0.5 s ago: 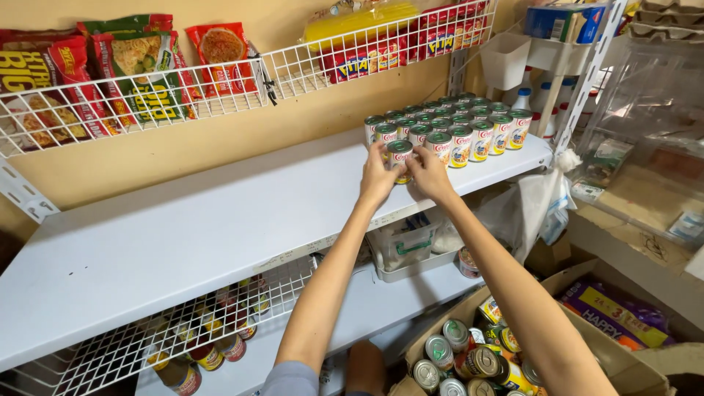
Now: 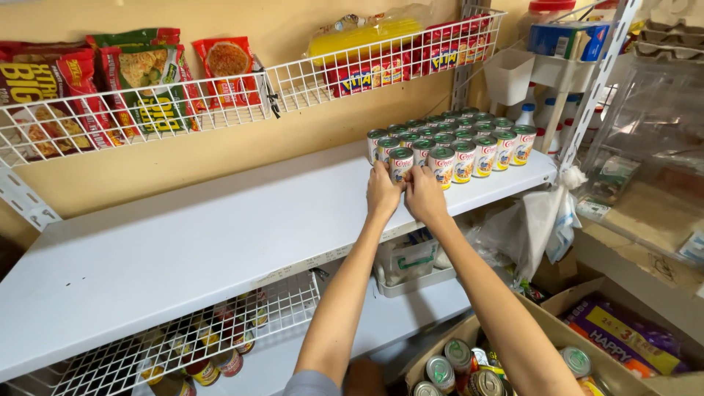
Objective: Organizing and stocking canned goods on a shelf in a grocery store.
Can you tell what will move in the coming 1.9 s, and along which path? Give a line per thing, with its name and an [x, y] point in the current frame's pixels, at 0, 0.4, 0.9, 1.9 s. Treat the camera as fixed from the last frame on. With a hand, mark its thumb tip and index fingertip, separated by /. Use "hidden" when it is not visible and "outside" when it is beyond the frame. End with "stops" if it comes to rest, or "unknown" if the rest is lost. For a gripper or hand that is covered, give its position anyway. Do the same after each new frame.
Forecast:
left hand: [405, 182]/[387, 167] [404, 179]/[390, 156] [400, 176]/[400, 151] [406, 178]/[404, 168]
right hand: [408, 182]/[411, 178] [418, 180]/[421, 171] [421, 181]/[442, 147] [418, 184]/[413, 173]

